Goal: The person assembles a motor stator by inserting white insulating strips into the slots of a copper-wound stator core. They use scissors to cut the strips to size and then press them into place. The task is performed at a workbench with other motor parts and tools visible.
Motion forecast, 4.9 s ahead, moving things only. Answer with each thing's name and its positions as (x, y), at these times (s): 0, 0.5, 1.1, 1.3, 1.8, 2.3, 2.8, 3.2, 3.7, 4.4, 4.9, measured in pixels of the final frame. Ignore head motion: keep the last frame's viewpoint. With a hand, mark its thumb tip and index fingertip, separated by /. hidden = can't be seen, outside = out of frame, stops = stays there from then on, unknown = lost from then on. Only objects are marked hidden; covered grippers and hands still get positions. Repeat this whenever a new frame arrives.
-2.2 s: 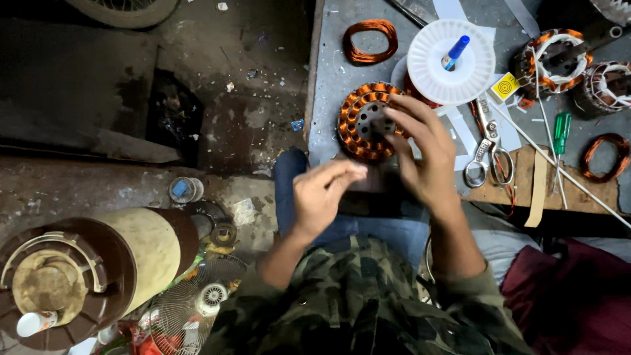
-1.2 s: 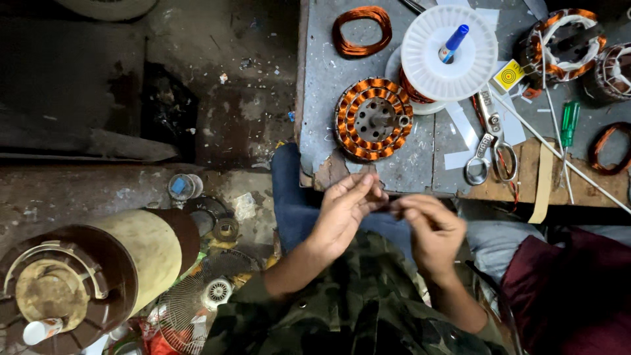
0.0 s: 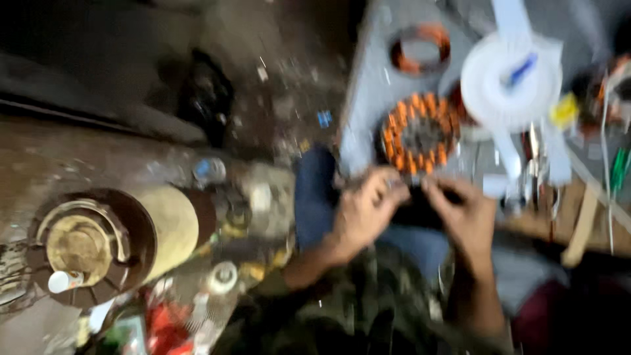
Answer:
thin copper lead wires: (414, 185) (410, 181) (421, 200) (385, 171) (409, 182) (412, 189) (412, 183) (411, 182) (410, 180) (412, 188) (417, 212)
left hand: (402, 193)/(393, 178) (395, 194)/(401, 186) (424, 202)/(427, 190) (378, 175)/(382, 166) (395, 187)/(395, 177) (401, 188)/(405, 178) (398, 186)/(394, 180) (440, 236)/(445, 228) (409, 188)/(405, 181) (402, 196)/(396, 191) (410, 219)/(411, 212)
right hand: (429, 185)/(432, 178) (426, 179)/(427, 173) (383, 222)/(388, 211) (414, 216)/(416, 206) (427, 182)/(435, 173) (416, 240)/(420, 218) (429, 182)/(436, 173) (399, 236)/(405, 224) (418, 183)/(426, 172) (423, 188)/(430, 173) (424, 218)/(420, 205)

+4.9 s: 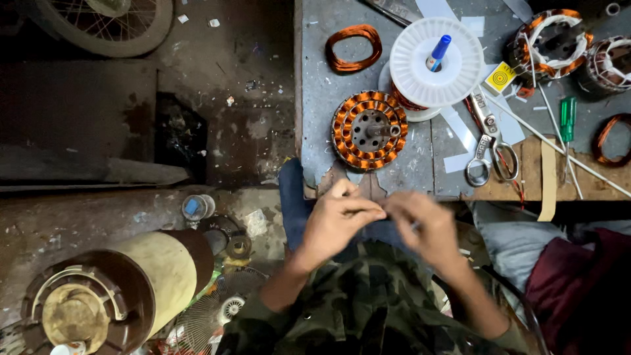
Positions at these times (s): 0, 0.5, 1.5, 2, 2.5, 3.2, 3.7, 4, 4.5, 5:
large silver scissors: (490, 134) (490, 134) (490, 134) (490, 134) (490, 134) (490, 134) (490, 134) (486, 129) (465, 226) (382, 235)
thin copper lead wires: (383, 205) (375, 198) (380, 208) (379, 184) (381, 171) (384, 166) (380, 170) (365, 170) (352, 175) (349, 181)
left hand: (377, 214)/(377, 207) (360, 202)/(364, 196) (388, 233)/(391, 231) (361, 185)/(372, 172) (366, 176)/(379, 166) (365, 174)/(380, 165) (369, 174)/(375, 168) (360, 177)/(361, 171) (347, 183)/(343, 176) (345, 188)/(342, 184)
right hand: (392, 209)/(383, 198) (403, 204)/(402, 196) (397, 193)/(391, 186) (388, 196)/(389, 184) (386, 178)/(394, 173) (385, 178)/(393, 175) (493, 164)/(512, 143) (476, 158)/(500, 122) (445, 230)/(466, 197) (386, 269)/(381, 225)

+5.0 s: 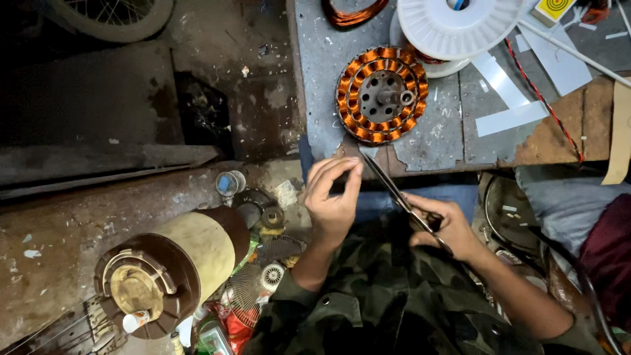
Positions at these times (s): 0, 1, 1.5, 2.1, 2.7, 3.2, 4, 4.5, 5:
large silver scissors: (406, 207) (502, 102) (483, 108) stops
thin copper lead wires: (361, 158) (385, 174) (404, 185) (408, 186) (421, 166) (421, 171) (420, 171) (419, 181) (420, 182)
small reddish sandpaper piece: (595, 15) (595, 15) (592, 15) (588, 15) (432, 170) (431, 177) (423, 179) (419, 186) (417, 190)
left hand: (358, 166)/(353, 162) (379, 178)/(376, 173) (398, 190)/(395, 184) (403, 191)/(399, 184) (420, 181)/(425, 174) (418, 185)/(424, 178) (415, 172)/(415, 166) stops
right hand: (409, 244)/(403, 197) (536, 139)/(537, 93) (541, 52)/(574, 24) (559, 41)/(571, 32) (441, 182)/(446, 170) (440, 186)/(435, 177) (426, 181)/(434, 174) (425, 186)/(430, 177) (424, 187)/(433, 180)

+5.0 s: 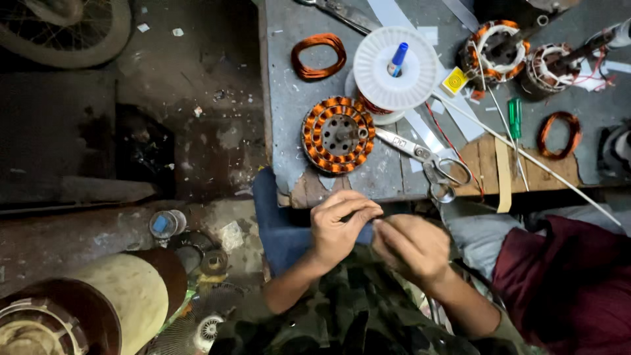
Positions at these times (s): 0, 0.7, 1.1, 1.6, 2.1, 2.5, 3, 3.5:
yellow matchbox: (455, 81) (455, 81) (455, 81) (456, 84) (458, 87) (460, 90) (350, 238) (328, 250)
thin copper lead wires: (379, 213) (378, 197) hidden hidden hidden hidden hidden hidden
small reddish sandpaper piece: (376, 221) (392, 200) hidden hidden hidden hidden hidden hidden
left hand: (376, 206)/(375, 201) (371, 203)/(368, 197) (329, 244)/(324, 228) (322, 266)/(328, 253) (323, 258)/(331, 240) (325, 239)/(331, 217) (345, 240)/(354, 223) (316, 251)/(317, 239)
right hand: (382, 217)/(390, 210) (394, 201)/(402, 195) (494, 147)/(505, 136) (456, 93)/(438, 77) (451, 99)/(435, 83) (458, 118)/(467, 83) (372, 264)/(352, 245) (327, 276)/(330, 271)

